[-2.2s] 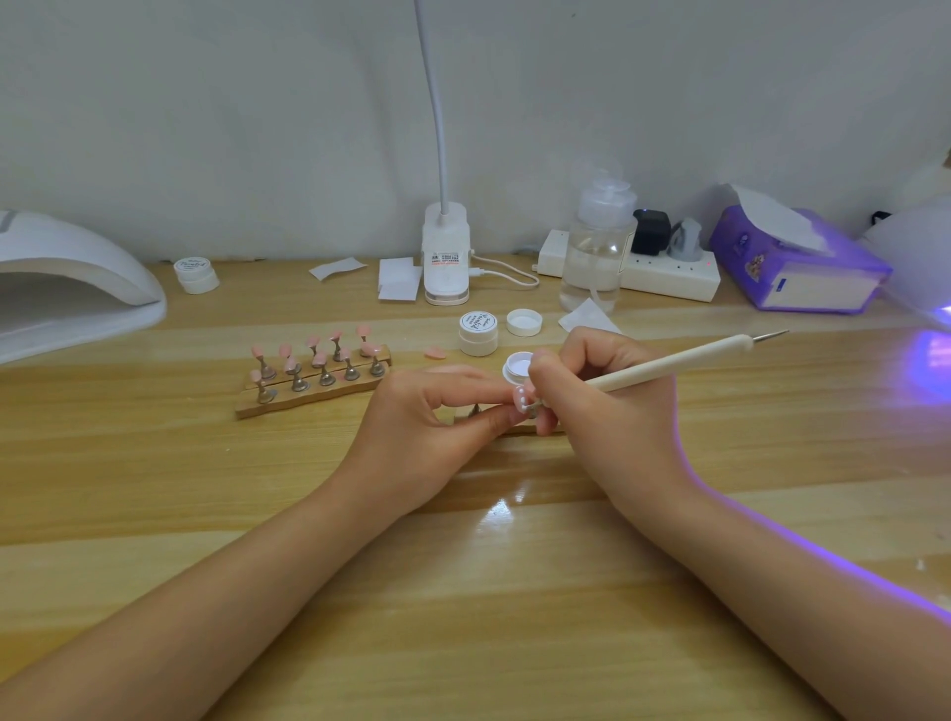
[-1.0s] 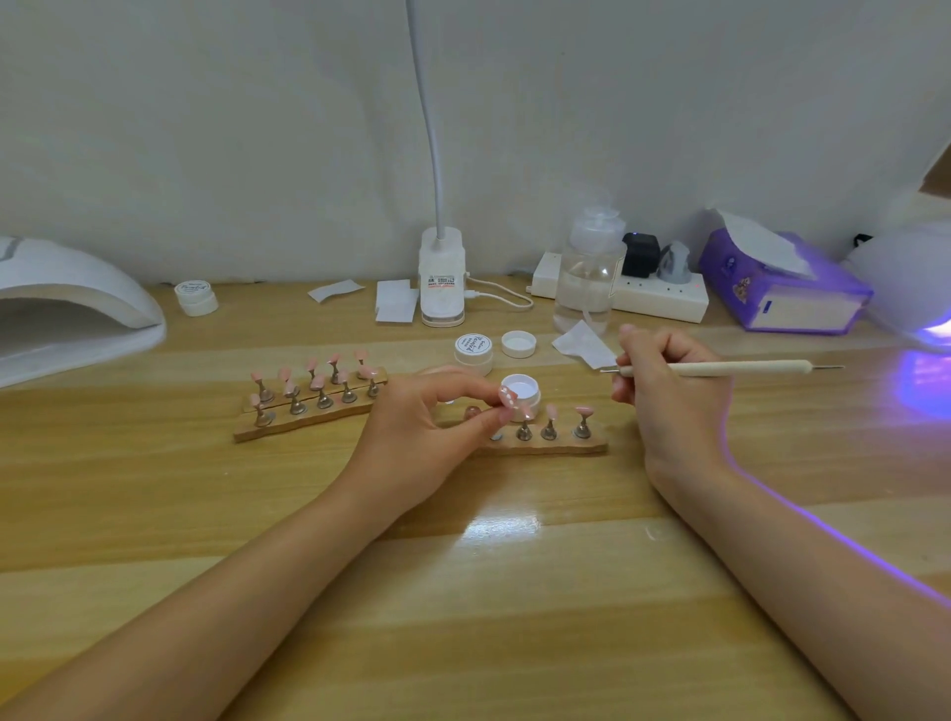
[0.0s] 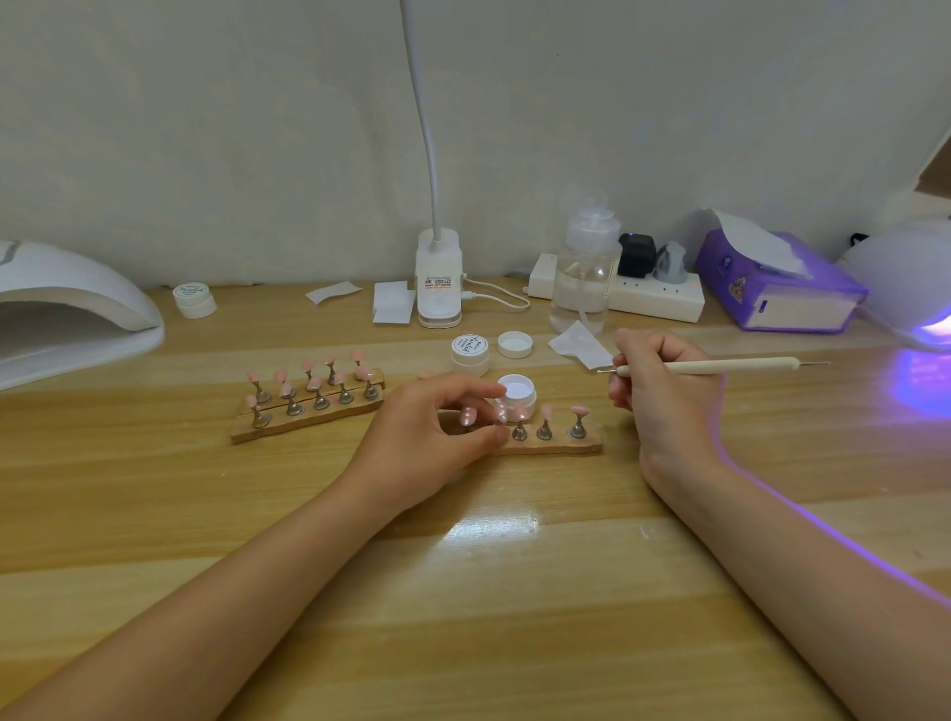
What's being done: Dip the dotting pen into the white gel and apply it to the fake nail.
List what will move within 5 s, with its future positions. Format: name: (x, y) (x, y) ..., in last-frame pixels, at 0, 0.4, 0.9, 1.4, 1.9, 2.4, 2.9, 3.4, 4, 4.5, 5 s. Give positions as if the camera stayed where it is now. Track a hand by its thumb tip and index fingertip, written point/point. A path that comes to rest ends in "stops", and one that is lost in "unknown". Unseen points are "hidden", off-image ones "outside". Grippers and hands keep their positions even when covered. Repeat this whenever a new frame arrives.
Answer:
white dotting pen: (704, 366) (704, 367) (704, 367) (699, 366) (692, 366) (690, 366) (689, 366) (690, 366) (691, 366) (688, 367) (636, 317)
pink fake nail on metal stand: (495, 416) (473, 433) stops
pink fake nail on metal stand: (520, 425) (520, 425) (520, 425) (520, 425) (502, 425) (503, 428) (502, 430) (507, 433) (468, 368) (476, 386) (477, 384)
single-row wooden nail holder: (523, 442) (523, 442) (523, 447) (505, 451) stops
left hand: (508, 432)/(515, 388) (510, 433)/(522, 378) (526, 449)/(524, 373) (515, 450)/(517, 392) (517, 439)/(512, 433) (517, 440)/(511, 436) (517, 440)/(511, 439) (513, 433)/(510, 435) (476, 378)/(480, 335) (487, 392)/(494, 368) (494, 392)/(503, 369)
right hand: (611, 330)/(613, 366) (605, 331)/(616, 364) (601, 332)/(614, 364) (599, 329)/(612, 364) (598, 327)/(603, 360) (597, 327)/(605, 363) (596, 328)/(605, 363) (596, 327)/(604, 364) (595, 327)/(608, 366) (586, 316)/(601, 364) (538, 287)/(554, 328)

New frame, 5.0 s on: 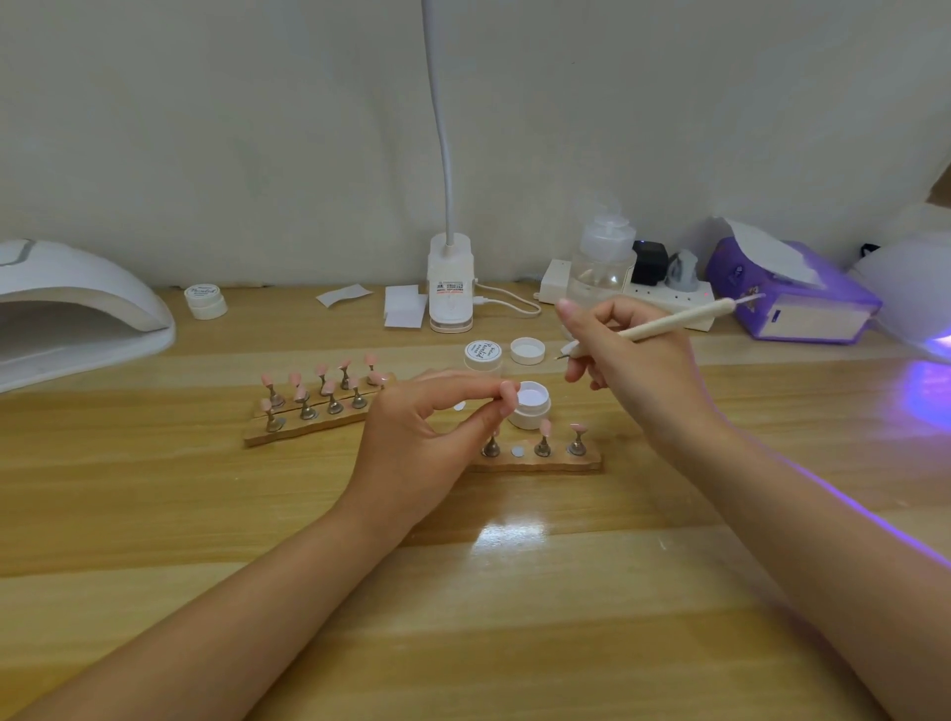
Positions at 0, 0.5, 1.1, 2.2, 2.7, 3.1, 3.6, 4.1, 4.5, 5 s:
white dotting pen: (657, 327) (585, 326) (581, 326) (652, 340) (632, 345) stops
right hand: (557, 295)/(573, 336) (507, 319)/(555, 362) (501, 326)/(552, 365) (539, 289)/(562, 344) (526, 343)/(559, 373) (522, 344)/(558, 373) stops

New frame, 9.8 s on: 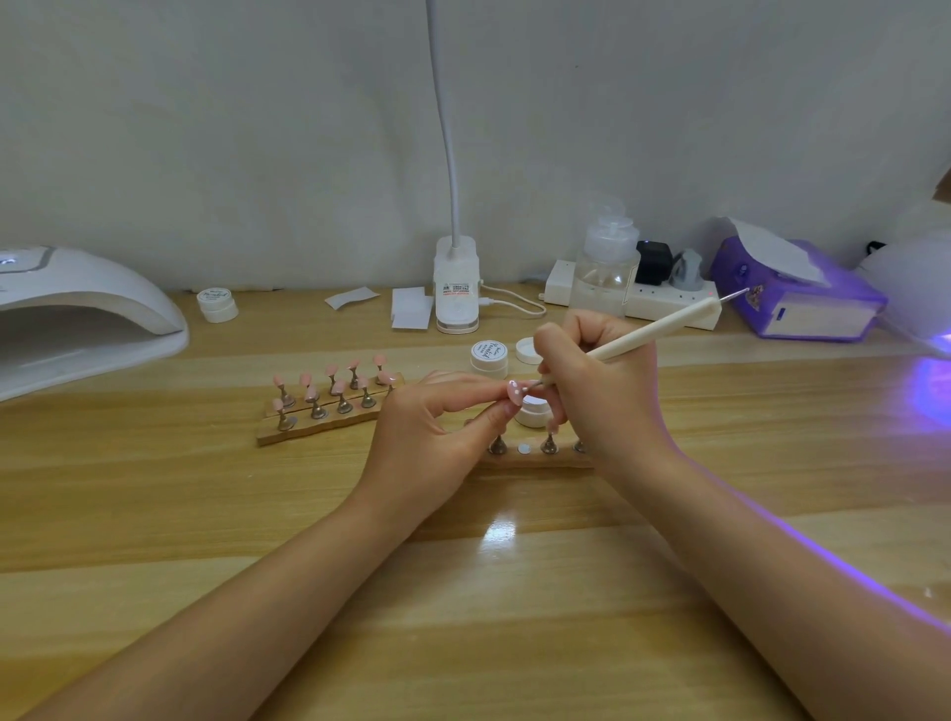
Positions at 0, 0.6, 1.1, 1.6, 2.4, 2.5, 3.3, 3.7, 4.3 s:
right hand: (533, 339)/(566, 371) (518, 345)/(554, 386) (521, 347)/(553, 385) (515, 345)/(556, 386) stops

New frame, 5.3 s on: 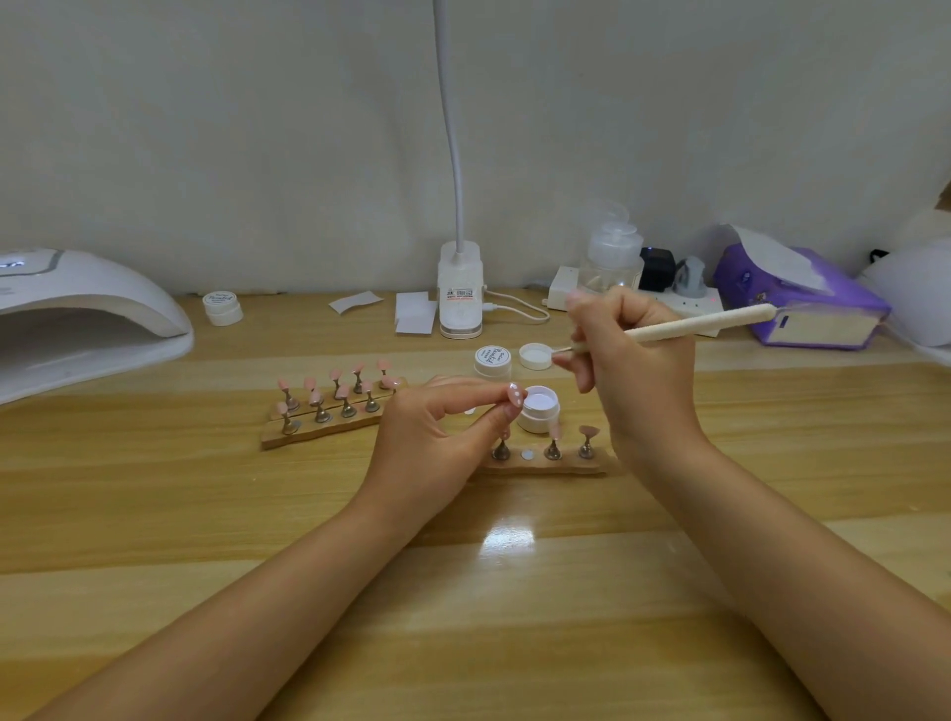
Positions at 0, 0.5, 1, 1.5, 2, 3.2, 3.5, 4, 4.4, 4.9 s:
white dotting pen: (669, 330) (639, 357) (588, 409) (629, 376) (612, 460) (624, 465) (629, 456) (614, 469) (625, 443) (683, 327)
pink fake nail on metal stand: (514, 395) (508, 390) (501, 384) (535, 352) (534, 431) (525, 437) stops
pink fake nail on metal stand: (553, 443) (553, 443) (553, 443) (553, 443) hidden (548, 438) (551, 426) (527, 420) (511, 403) (509, 403)
left hand: (523, 399)/(529, 373) (513, 397)/(517, 370) (510, 396)/(512, 358) (530, 418)/(509, 385) (529, 463)/(524, 403) (524, 459)/(518, 403) (527, 459)/(524, 400) (530, 437)/(545, 418) (523, 412)/(529, 382) (514, 410)/(523, 382)
right hand: (562, 293)/(580, 341) (529, 306)/(548, 330) (487, 395)/(510, 361) (526, 349)/(560, 330) (521, 440)/(536, 414) (540, 444)/(551, 423) (542, 430)/(557, 409) (518, 428)/(539, 402) (531, 407)/(549, 362) (600, 291)/(589, 313)

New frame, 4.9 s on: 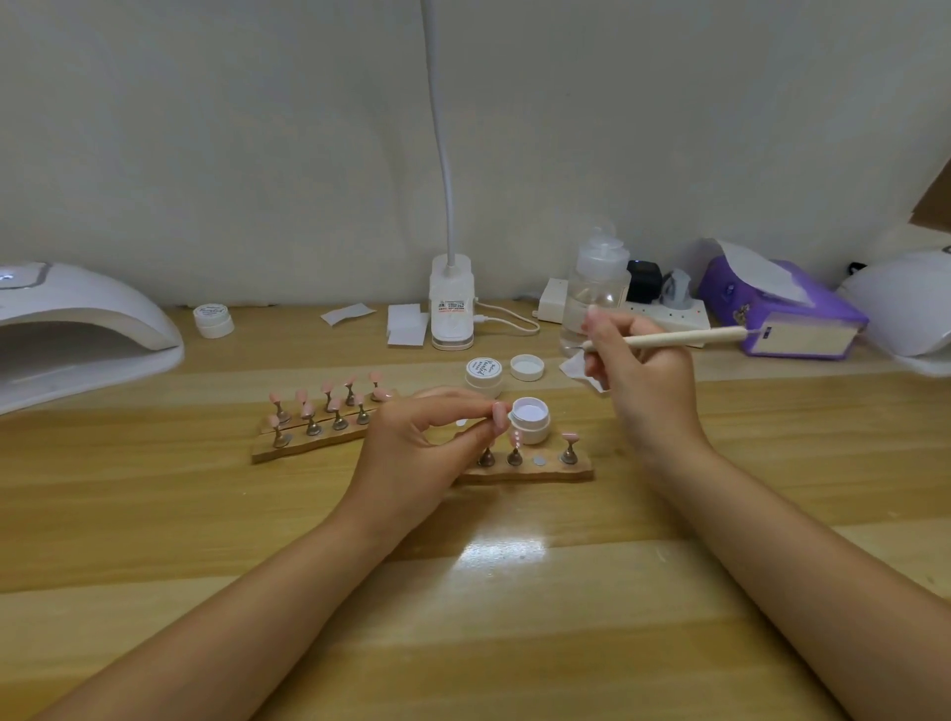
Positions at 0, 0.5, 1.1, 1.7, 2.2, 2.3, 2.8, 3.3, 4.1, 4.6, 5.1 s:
white dotting pen: (669, 339) (594, 360) (590, 362) (610, 353) (657, 311) (644, 321) (625, 375) (615, 375) stops
right hand: (588, 304)/(577, 325) (530, 351)/(566, 382) (526, 357)/(558, 386) (542, 341)/(572, 375) (569, 273)/(561, 307) (550, 290)/(553, 315) (513, 350)/(545, 390) (507, 361)/(539, 401) stops

